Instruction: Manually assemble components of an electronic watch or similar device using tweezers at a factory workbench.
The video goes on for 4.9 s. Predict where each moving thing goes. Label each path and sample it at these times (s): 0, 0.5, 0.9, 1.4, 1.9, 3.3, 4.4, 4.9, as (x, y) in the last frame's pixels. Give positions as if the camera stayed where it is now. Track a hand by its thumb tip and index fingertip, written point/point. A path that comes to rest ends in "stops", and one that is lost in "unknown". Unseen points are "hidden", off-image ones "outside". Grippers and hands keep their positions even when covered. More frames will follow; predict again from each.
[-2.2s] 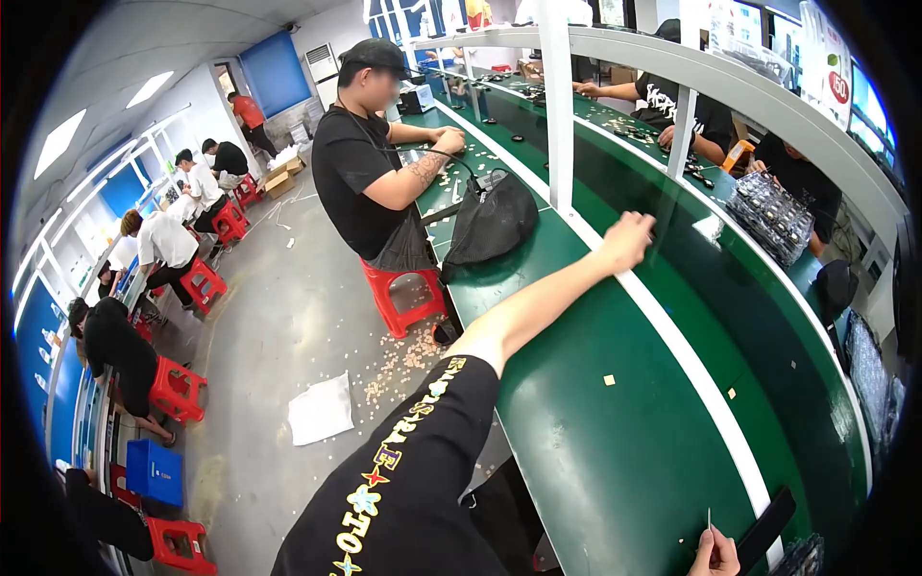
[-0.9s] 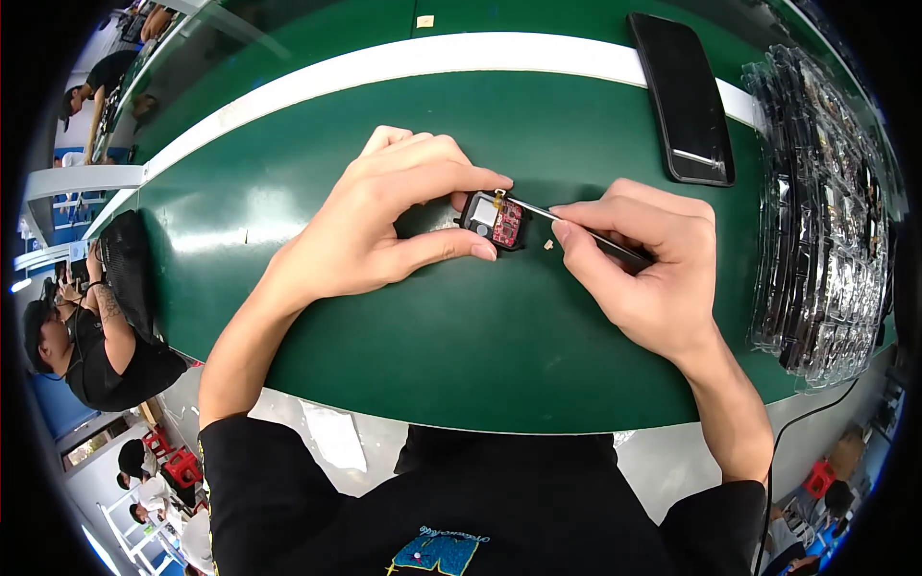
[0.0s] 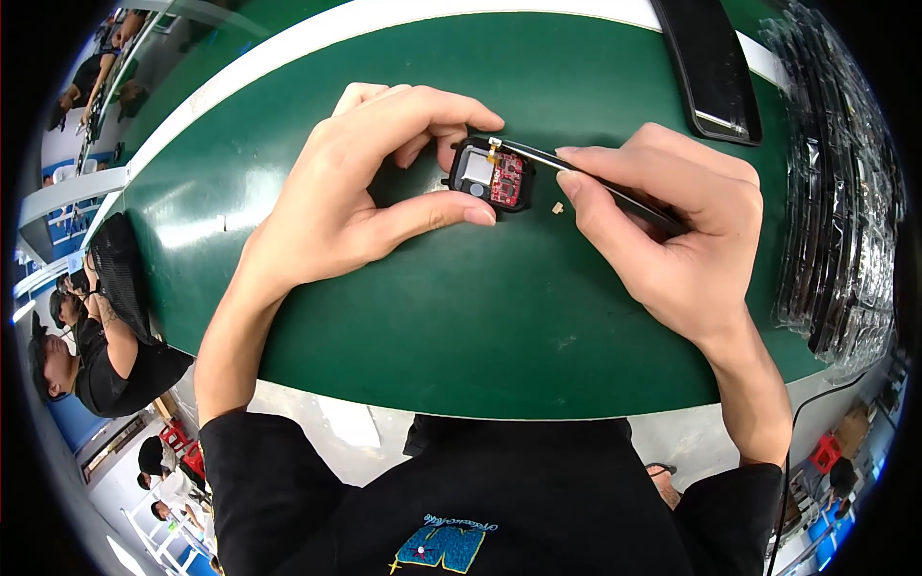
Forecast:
metal tweezers: (591, 177) (584, 180) (587, 181) (591, 188) (590, 172) (538, 143) (582, 147) (580, 157)
open black watch case with red circuit board: (491, 174) (493, 175) (490, 182) (490, 187) (477, 182) hidden (132, 138) (132, 138)
left hand: (473, 229)/(494, 136) (465, 228)/(484, 141) (463, 235)/(480, 143) (471, 238)/(486, 153) (455, 233)/(480, 147) unknown
right hand: (581, 182)/(569, 157) (575, 181)/(559, 153) (578, 188)/(562, 167) (574, 194)/(560, 171) (583, 180)/(573, 163) (531, 143)/(549, 156) (570, 155)/(568, 138) (567, 160)/(564, 135)

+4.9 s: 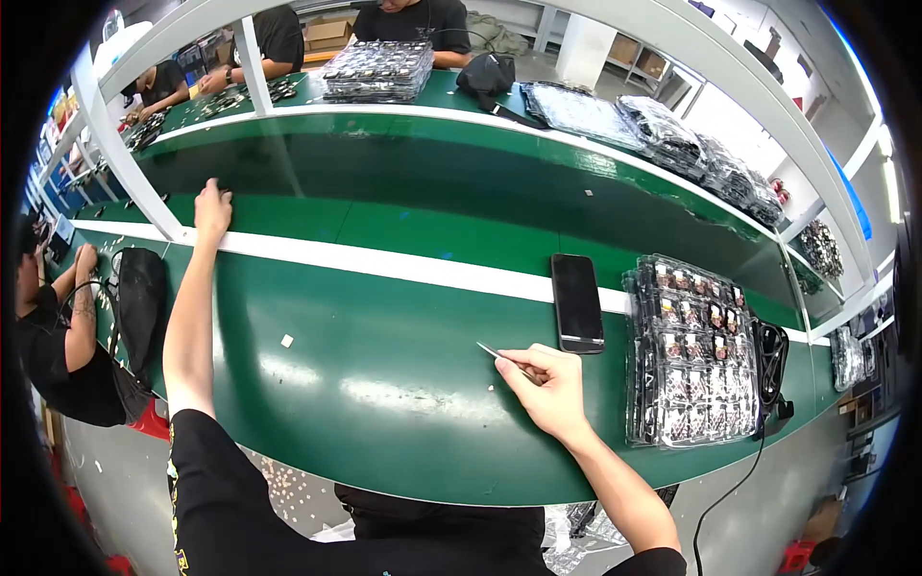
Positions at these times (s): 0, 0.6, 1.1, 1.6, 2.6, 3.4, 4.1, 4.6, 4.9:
metal tweezers: (510, 361) (524, 352) (521, 365) (506, 380) (505, 375) (505, 379) (504, 380) stops
open black watch case with red circuit board: (213, 201) (213, 201) (447, 378) (451, 397) (457, 384) (453, 394) (450, 395) (445, 396) (439, 396)
left hand: (235, 189)/(226, 175) (449, 381)/(478, 317) (446, 387)/(465, 348) (445, 399)/(463, 352) (446, 394)/(459, 349) (438, 405)/(456, 352) (439, 402)/(454, 355) stops
right hand: (503, 362)/(504, 351) (520, 353)/(518, 343) (515, 367)/(515, 356) (501, 381)/(497, 372) (502, 378)/(495, 361) (504, 384)/(496, 371) (501, 385)/(493, 372) stops

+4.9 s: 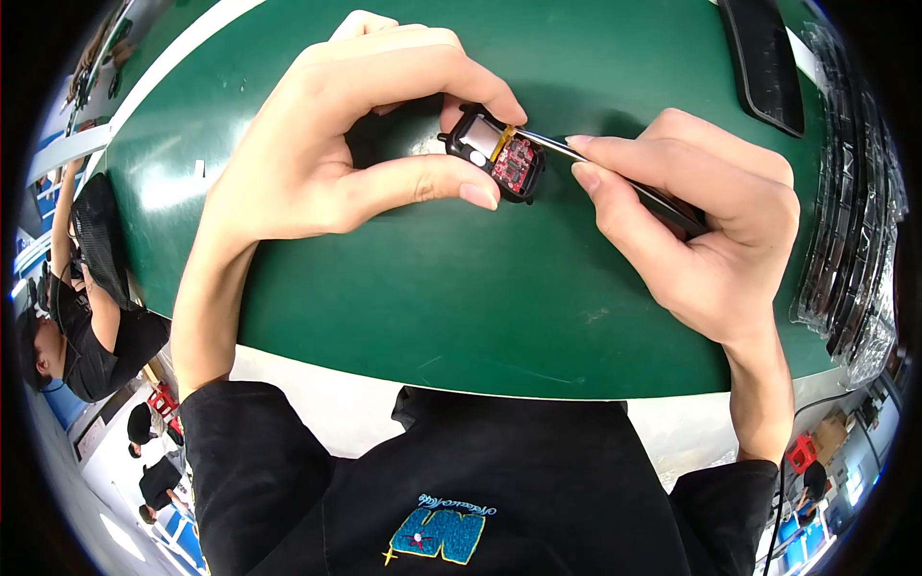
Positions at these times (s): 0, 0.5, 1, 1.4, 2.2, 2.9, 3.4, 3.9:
metal tweezers: (612, 170) (635, 164) (640, 113) (596, 89) (581, 87) (630, 114) (641, 124) (678, 78)
open black watch case with red circuit board: (494, 153) (494, 154) (464, 147) hidden hidden hidden hidden hidden
open black watch case with red circuit board: hidden hidden hidden hidden hidden (121, 69) (128, 69) (483, 71)
left hand: (466, 222)/(488, 115) (461, 223)/(500, 117) (454, 203)/(479, 104) unknown
right hand: (605, 174)/(586, 147) (628, 170)/(614, 141) (629, 110)/(624, 88) (600, 104)/(590, 100) (580, 88)/(588, 112) (611, 112)/(607, 90) (617, 124)/(618, 102) (670, 81)/(657, 59)

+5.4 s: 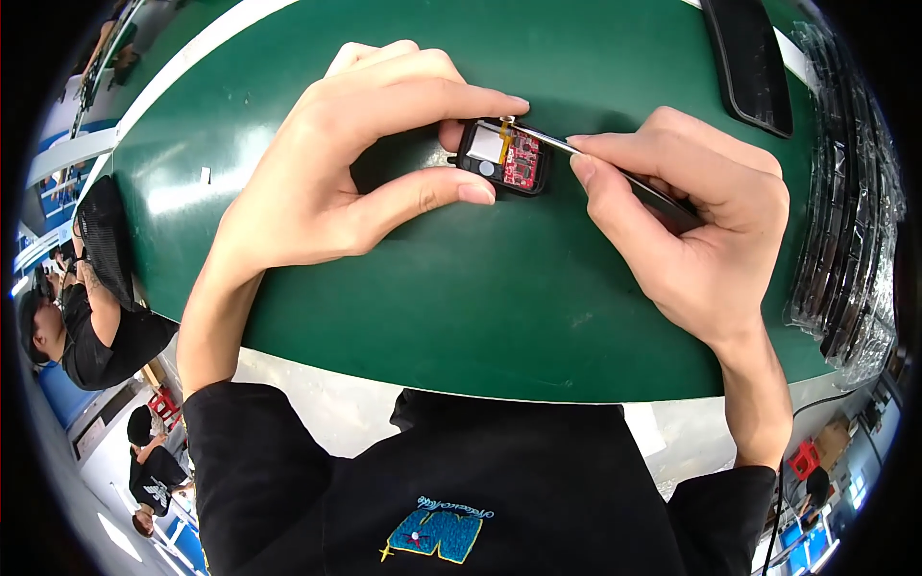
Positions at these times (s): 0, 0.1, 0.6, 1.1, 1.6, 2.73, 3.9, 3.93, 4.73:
metal tweezers: (608, 167) (608, 167) (611, 166) (608, 164) (607, 172) (635, 152) (571, 108) (566, 109) (602, 126)
left hand: (465, 214)/(504, 112) (461, 215)/(502, 111) (466, 196)/(493, 108) (451, 205)/(480, 106) (447, 209)/(483, 116) (444, 213)/(490, 120) unknown
right hand: (594, 170)/(583, 148) (594, 167)/(583, 145) (602, 168)/(587, 130) (596, 170)/(582, 138) (595, 177)/(579, 147) (618, 161)/(602, 133) (587, 117)/(584, 121) (579, 119)/(581, 125) (594, 126)/(584, 105)

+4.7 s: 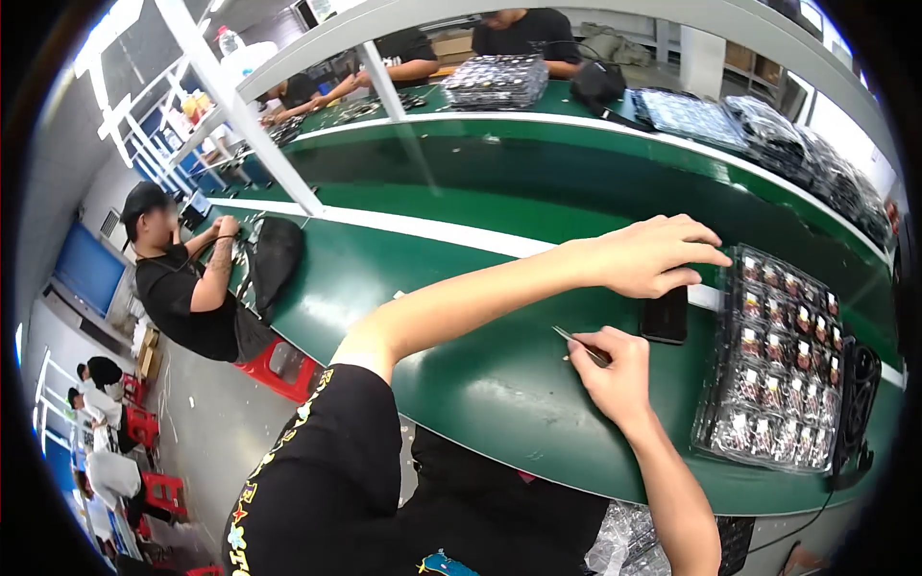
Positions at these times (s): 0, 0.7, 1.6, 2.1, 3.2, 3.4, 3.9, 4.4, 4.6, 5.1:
metal tweezers: (581, 346) (599, 350) (604, 357) (599, 338) (577, 358) stops
open black watch case with red circuit board: hidden (317, 191) (424, 189) (544, 339) (539, 349) stops
left hand: (694, 287)/(723, 268) (367, 188)/(362, 180) (422, 200)/(428, 177) (528, 369)/(563, 304) (519, 370)/(545, 333) (518, 369)/(544, 329) (518, 365)/(539, 327) (513, 369)/(537, 329) stops
right hand: (577, 345)/(575, 336) (592, 350)/(596, 342) (595, 356)/(599, 346) (595, 340)/(594, 331) (573, 359)/(570, 349) (574, 359)/(571, 346) (574, 358)/(568, 338) (573, 361)/(569, 346) stops

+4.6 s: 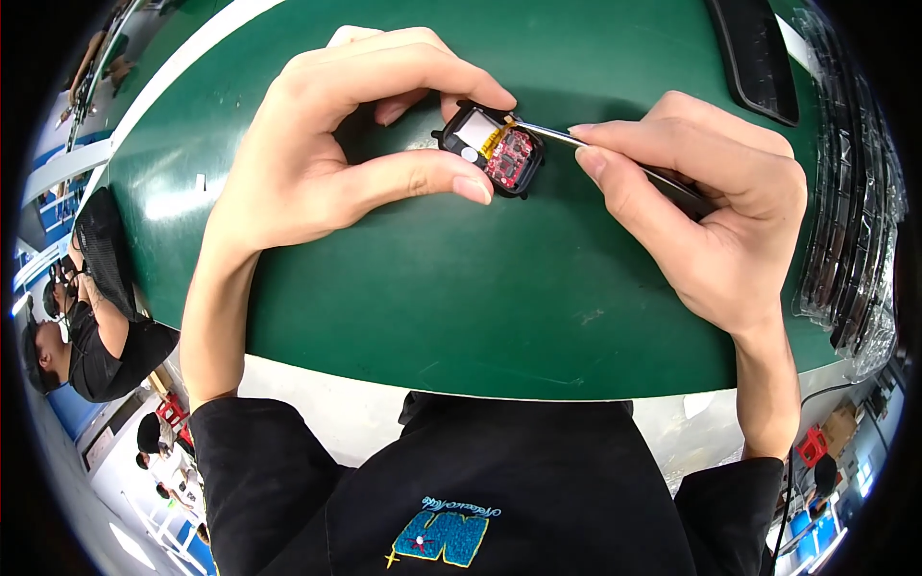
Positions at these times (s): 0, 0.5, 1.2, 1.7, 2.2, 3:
metal tweezers: (614, 157) (611, 163) (603, 178) (821, 76) (776, 38) (792, 58)
open black watch case with red circuit board: (491, 148) (491, 152) (486, 154) (491, 135) (488, 122) (511, 62)
left hand: (466, 222)/(484, 101) (476, 223)/(490, 113) (470, 206)/(483, 119) (477, 186)/(494, 109) (484, 171)/(489, 96) (511, 105)/(510, 39)
right hand: (601, 165)/(584, 136) (596, 167)/(577, 139) (587, 171)/(578, 151) (789, 42)/(807, 77) (741, 45)/(766, 37) (768, 55)/(774, 39)

